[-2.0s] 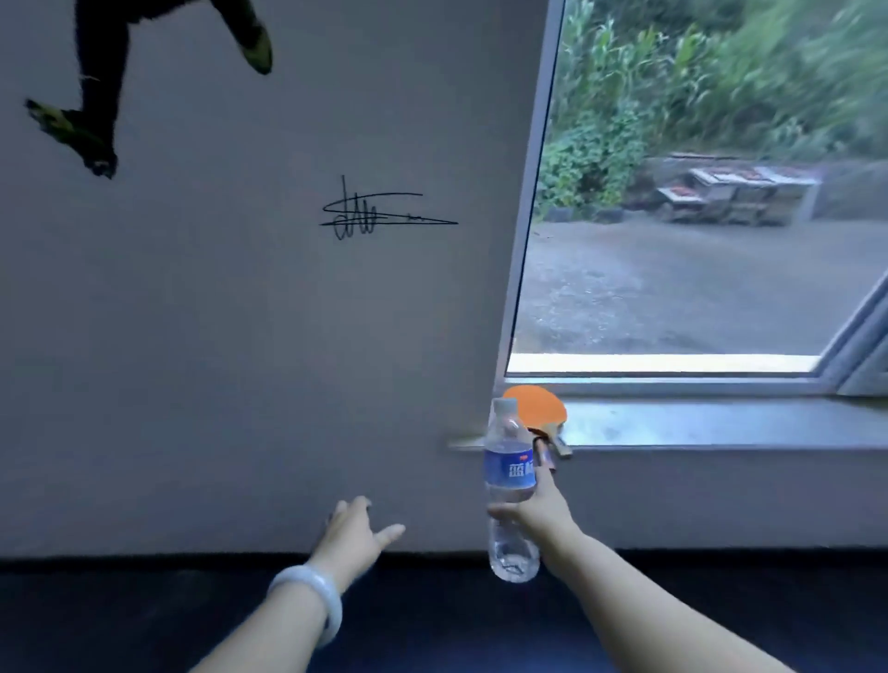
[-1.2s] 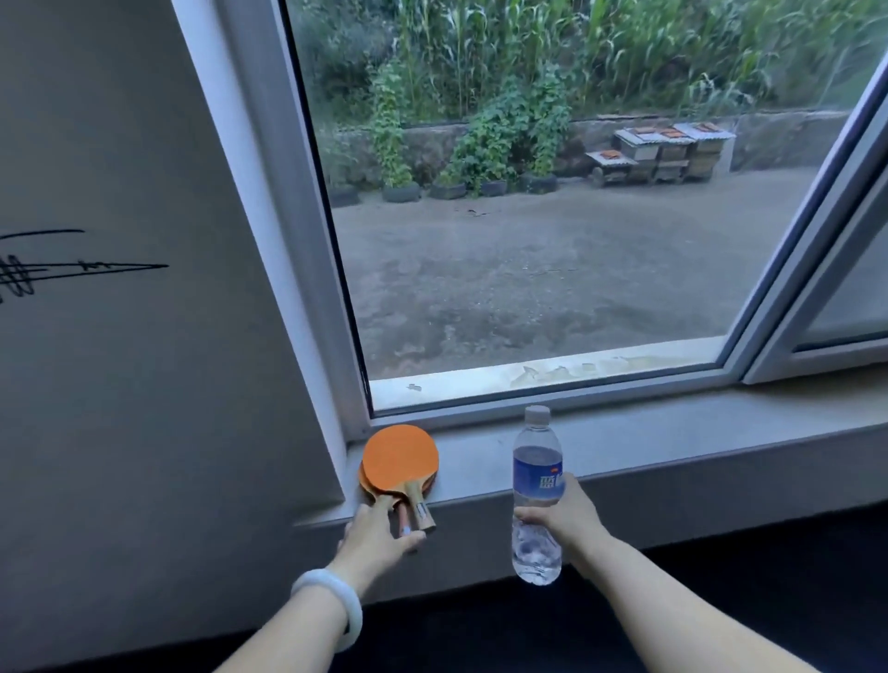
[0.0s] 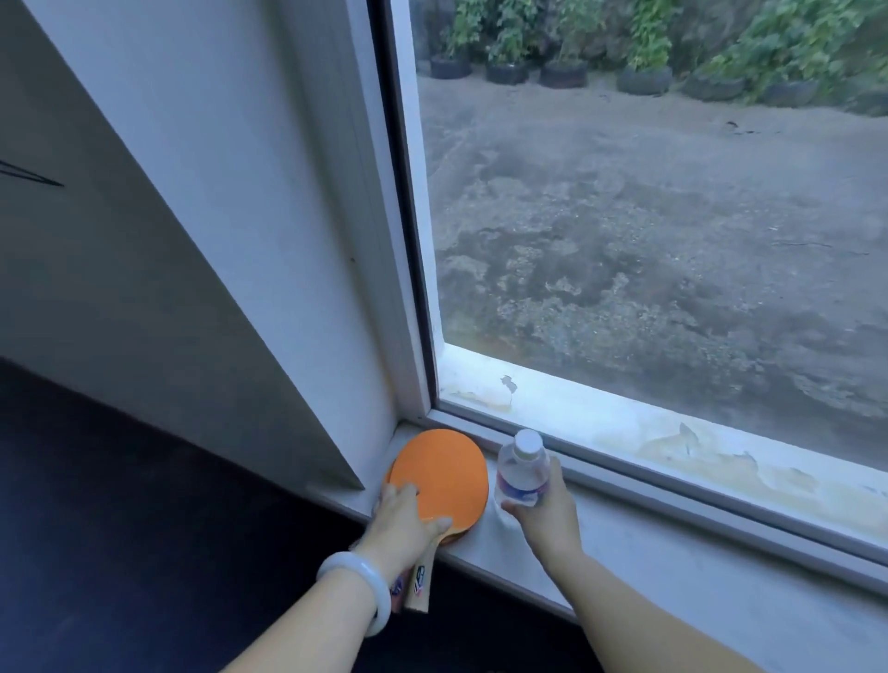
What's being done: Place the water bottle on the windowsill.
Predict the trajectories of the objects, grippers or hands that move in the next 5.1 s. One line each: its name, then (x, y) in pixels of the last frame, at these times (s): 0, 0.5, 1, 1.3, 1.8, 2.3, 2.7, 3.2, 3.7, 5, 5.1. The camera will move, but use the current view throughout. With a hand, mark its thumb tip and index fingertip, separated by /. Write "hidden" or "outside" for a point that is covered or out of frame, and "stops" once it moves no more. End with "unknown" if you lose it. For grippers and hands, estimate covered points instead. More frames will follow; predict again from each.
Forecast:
clear water bottle with blue label: (522, 477) (518, 466) (513, 453) (513, 453) (513, 453) hidden hidden hidden hidden hidden hidden
left hand: (448, 512)/(416, 485) (442, 513)/(403, 483) (446, 510)/(408, 480) (429, 518)/(396, 495) (187, 602)/(146, 595) outside unknown
right hand: (507, 503)/(519, 465) (502, 502)/(522, 473) (514, 502)/(532, 463) (498, 526)/(502, 511) (302, 528)/(301, 504) outside outside unknown

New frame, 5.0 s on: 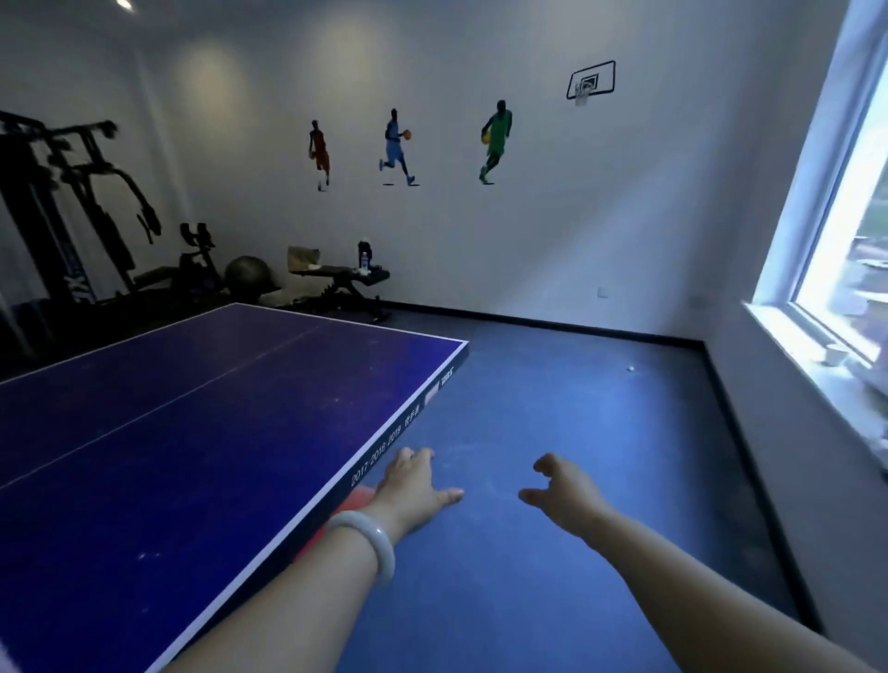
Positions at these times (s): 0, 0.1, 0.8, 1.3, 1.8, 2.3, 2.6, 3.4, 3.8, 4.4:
left hand: (465, 492)/(432, 459) (475, 450)/(447, 425) (524, 318)/(512, 311) (494, 282)/(480, 278) (470, 265)/(459, 263) (429, 259)/(418, 261) (391, 260)/(378, 263) (301, 259)/(288, 261) (250, 264)/(236, 267) (169, 273)/(154, 277)
right hand: (520, 494)/(537, 469) (519, 461)/(535, 439) (547, 317)/(559, 313) (507, 284)/(512, 281) (486, 268)/(488, 264) (441, 262)/(438, 259) (399, 264)/(395, 261) (307, 257)/(300, 256) (255, 263)/(246, 263) (174, 274)/(164, 275)

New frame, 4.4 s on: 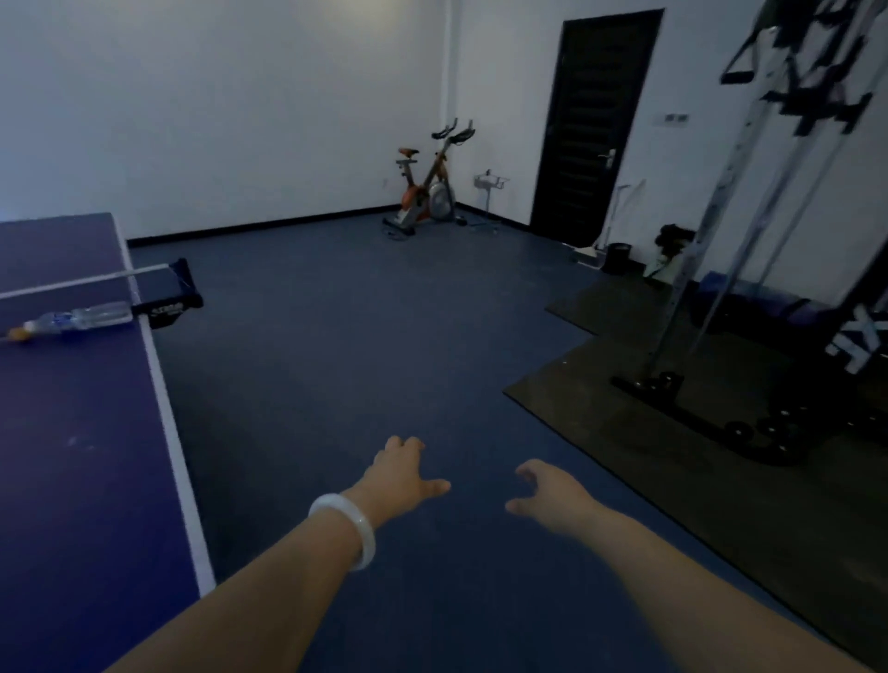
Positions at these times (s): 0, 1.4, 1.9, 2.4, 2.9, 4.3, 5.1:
clear water bottle with blue and yellow label: (80, 319) (80, 319) (80, 319) (80, 319) (80, 319) (79, 318) (93, 277)
left hand: (450, 483)/(419, 444) (252, 310)/(223, 316) (184, 309)/(153, 320) (103, 319)/(74, 334) (58, 333)/(20, 348) (119, 341)/(53, 347) (108, 336)/(54, 347)
right hand: (503, 501)/(515, 466) (268, 306)/(261, 303) (198, 305)/(189, 306) (125, 313)/(116, 316) (61, 328)/(47, 329) (86, 330)/(75, 316) (92, 295)/(80, 278)

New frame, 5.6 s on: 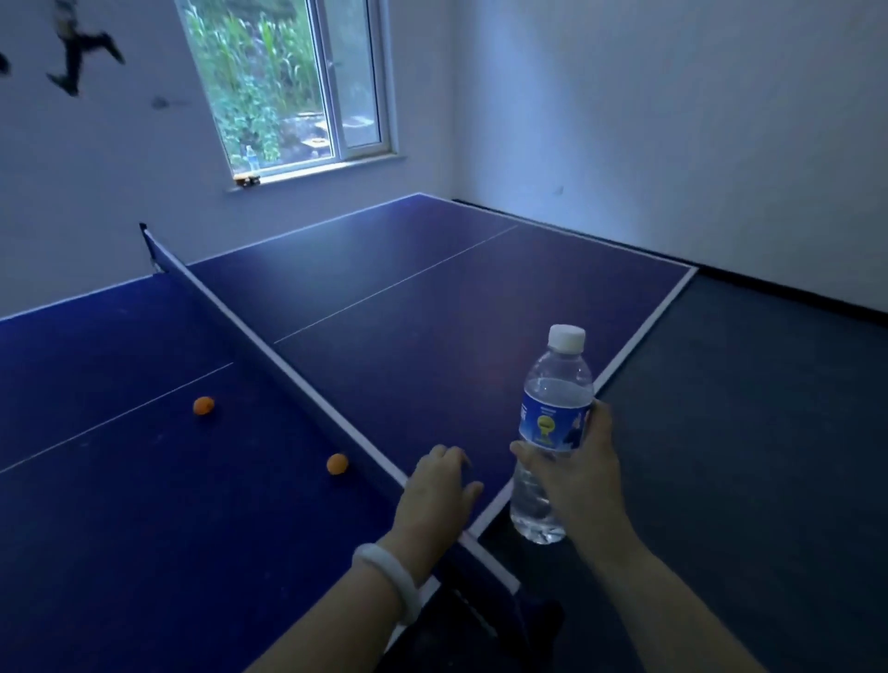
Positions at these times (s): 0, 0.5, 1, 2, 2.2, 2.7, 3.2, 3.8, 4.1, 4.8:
clear water bottle with blue and yellow label: (551, 434) outside outside (820, 236) (794, 213) (732, 179) (638, 169) (547, 157) (504, 151) (412, 142)
left hand: (481, 479)/(469, 461) (804, 491)/(770, 465) (805, 368)/(783, 353) (785, 247)/(767, 242) (761, 222)/(744, 219) (703, 193)/(689, 193) (630, 181)/(617, 182) (541, 166)/(530, 168) (500, 159)/(490, 161) (407, 151)/(399, 153)
right hand: (511, 450)/(560, 405) (876, 482)/outside (874, 360)/outside (809, 236)/(823, 222) (784, 213)/(797, 201) (727, 181)/(733, 171) (639, 169)/(637, 162) (548, 157)/(546, 152) (504, 151)/(504, 145) (414, 144)/(412, 138)

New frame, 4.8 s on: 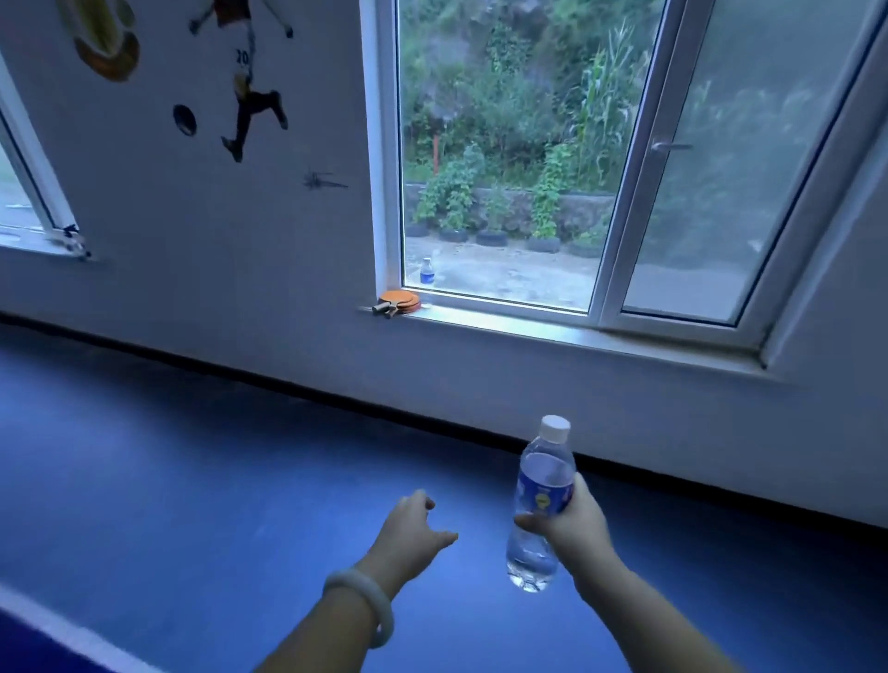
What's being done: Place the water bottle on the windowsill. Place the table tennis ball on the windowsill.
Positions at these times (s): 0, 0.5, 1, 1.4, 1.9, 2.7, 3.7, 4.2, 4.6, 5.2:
clear water bottle with blue and yellow label: (541, 502) (498, 339) (456, 284) (443, 266) (443, 265) (441, 279) (440, 279) (440, 279) hidden hidden
left hand: (454, 531)/(432, 507) (450, 371)/(438, 366) (427, 316)/(417, 315) (416, 295)/(408, 295) (421, 291)/(412, 292) (425, 295)/(416, 296) (419, 298)/(409, 301) (377, 302)/(364, 307) (333, 334)/(312, 343) (414, 594)/outside
right hand: (516, 525)/(542, 491) (485, 361)/(497, 346) (448, 303)/(457, 292) (438, 283)/(446, 277) (439, 283)/(444, 276) (441, 299)/(445, 296) (440, 304)/(444, 305) (388, 302)/(390, 300) (323, 324)/(321, 318) (312, 559)/(243, 591)

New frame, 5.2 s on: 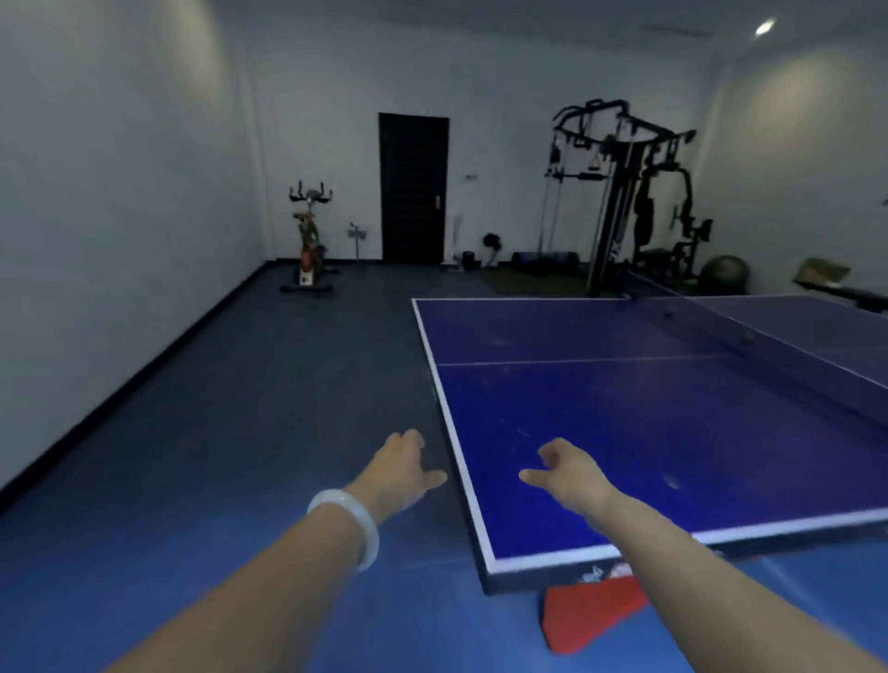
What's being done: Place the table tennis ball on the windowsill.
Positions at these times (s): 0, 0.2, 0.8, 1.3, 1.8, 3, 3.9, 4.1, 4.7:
left hand: (444, 471)/(421, 444) (392, 400)/(374, 384) (285, 304)/(276, 300) (328, 274)/(324, 272) (345, 253)/(342, 251) (482, 239)/(486, 239) (584, 251)/(590, 252) (607, 254)/(613, 255) (657, 269)/(665, 271)
right hand: (520, 470)/(539, 452) (449, 392)/(465, 384) (322, 304)/(335, 304) (358, 276)/(370, 277) (367, 255)/(375, 257) (489, 247)/(497, 249) (591, 253)/(599, 256) (612, 256)/(620, 260) (657, 274)/(661, 278)

